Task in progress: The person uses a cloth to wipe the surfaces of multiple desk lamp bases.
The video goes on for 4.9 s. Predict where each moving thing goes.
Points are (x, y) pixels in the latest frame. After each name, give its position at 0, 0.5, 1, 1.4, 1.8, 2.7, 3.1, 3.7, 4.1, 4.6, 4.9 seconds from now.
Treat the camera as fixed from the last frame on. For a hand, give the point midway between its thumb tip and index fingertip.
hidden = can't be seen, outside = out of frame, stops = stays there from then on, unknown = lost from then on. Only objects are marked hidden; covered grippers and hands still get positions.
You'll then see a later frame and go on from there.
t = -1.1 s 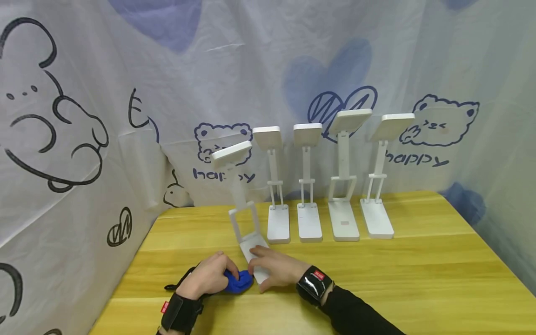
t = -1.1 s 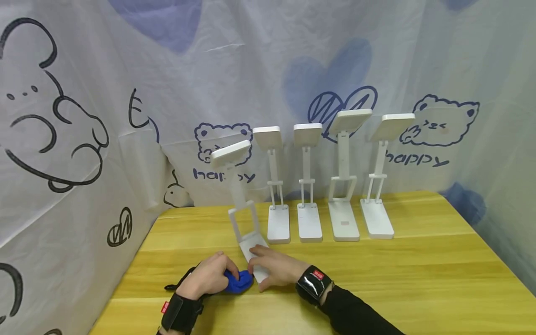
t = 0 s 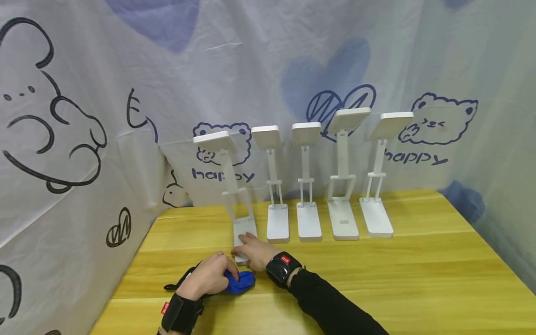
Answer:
large white folding desk lamp: (232, 188) (232, 182) (233, 179) stops
small white folding desk lamp: (274, 181) (274, 181) (274, 181) (274, 181) (274, 181) (274, 181) (274, 183) (272, 189) (273, 199) (277, 209) (280, 213)
blue cloth: (235, 282) (236, 282) (236, 283) (237, 283) (249, 282) (256, 283) stops
left hand: (232, 274) (232, 274) (232, 275) (234, 275) (247, 274) (251, 276) stops
right hand: (240, 254) (240, 241) (242, 236) (242, 232) (252, 225) (263, 224) (263, 226) (265, 235) (268, 247) (273, 261) (276, 266)

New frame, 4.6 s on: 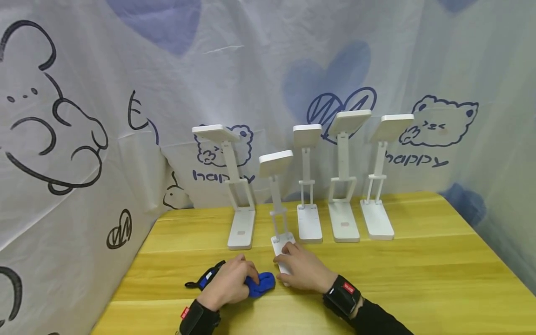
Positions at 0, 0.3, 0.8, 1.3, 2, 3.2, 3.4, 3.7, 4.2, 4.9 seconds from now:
small white folding desk lamp: (278, 210) (281, 215) (283, 218) (284, 217) (289, 219) (295, 219) stops
blue cloth: (257, 285) (257, 284) (255, 271) (273, 260) (281, 265) (296, 256) (296, 257) (299, 263) (294, 285) (294, 256)
left hand: (252, 278) (253, 277) (250, 266) (268, 255) (278, 263) (290, 254) (290, 256) (291, 261) (285, 276) (287, 255)
right hand: (273, 263) (276, 268) (284, 252) (288, 217) (288, 217) (292, 217) stops

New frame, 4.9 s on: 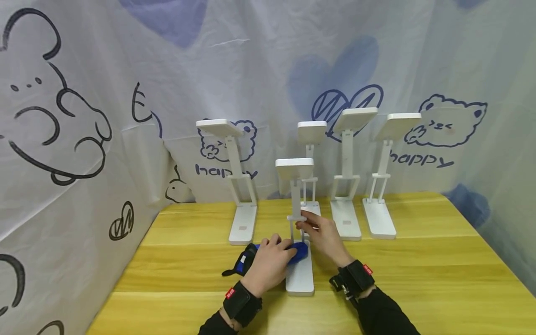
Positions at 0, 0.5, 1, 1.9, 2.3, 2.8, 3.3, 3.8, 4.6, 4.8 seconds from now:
blue cloth: (295, 253) (302, 258) (299, 284) (290, 253) (299, 254) (306, 266) (303, 279) (292, 285) (289, 255) (291, 253)
left hand: (289, 252) (296, 258) (291, 274) (284, 250) (294, 253) (300, 263) (295, 273) (284, 276) (281, 251) (285, 250)

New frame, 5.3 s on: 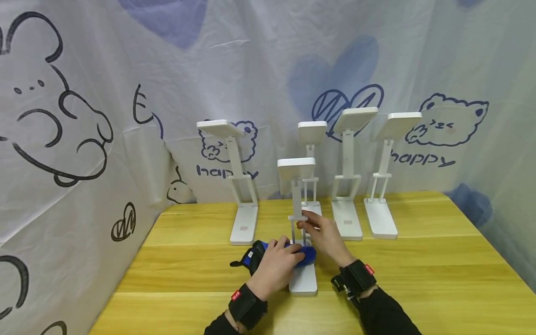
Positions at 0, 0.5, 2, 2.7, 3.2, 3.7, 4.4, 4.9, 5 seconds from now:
blue cloth: (301, 257) (306, 275) (294, 251) (306, 269) (295, 284) (276, 281) (262, 263) stops
left hand: (296, 255) (298, 272) (288, 248) (298, 267) (287, 276) (271, 272) (258, 258) stops
right hand: (296, 216) (297, 216) (297, 216) (298, 216) (297, 216) (298, 215) (298, 225) (294, 252) (291, 259)

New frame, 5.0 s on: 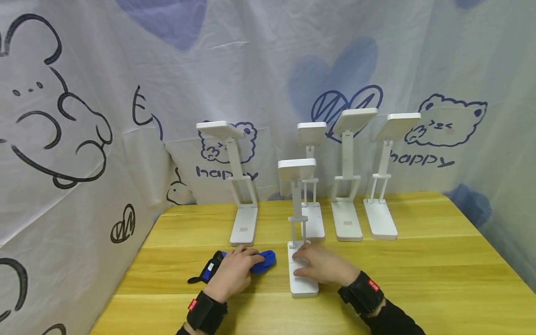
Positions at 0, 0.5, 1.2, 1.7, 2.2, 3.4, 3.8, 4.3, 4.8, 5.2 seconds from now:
small white folding desk lamp: (298, 218) (298, 218) (286, 214) (279, 203) (277, 194) hidden (277, 184) stops
right hand: (291, 260) (287, 274) (281, 268) (278, 253) (273, 243) unknown

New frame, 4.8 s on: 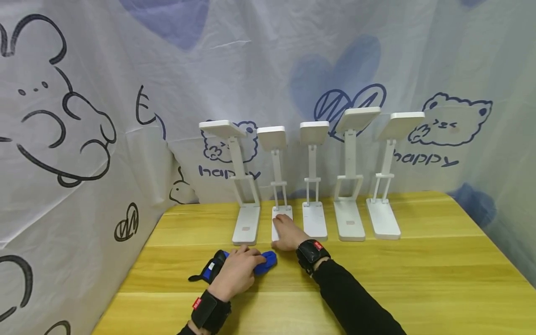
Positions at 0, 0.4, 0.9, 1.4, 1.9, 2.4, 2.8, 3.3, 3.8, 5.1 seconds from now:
small white folding desk lamp: (312, 179) (312, 179) (312, 179) (312, 179) (313, 179) (312, 179) (312, 182) (313, 188) (315, 196) (315, 204)
right hand: (270, 228) (269, 229) (277, 220) (297, 222) (298, 222) (299, 223) (300, 227) (301, 236) (303, 247) (318, 208)

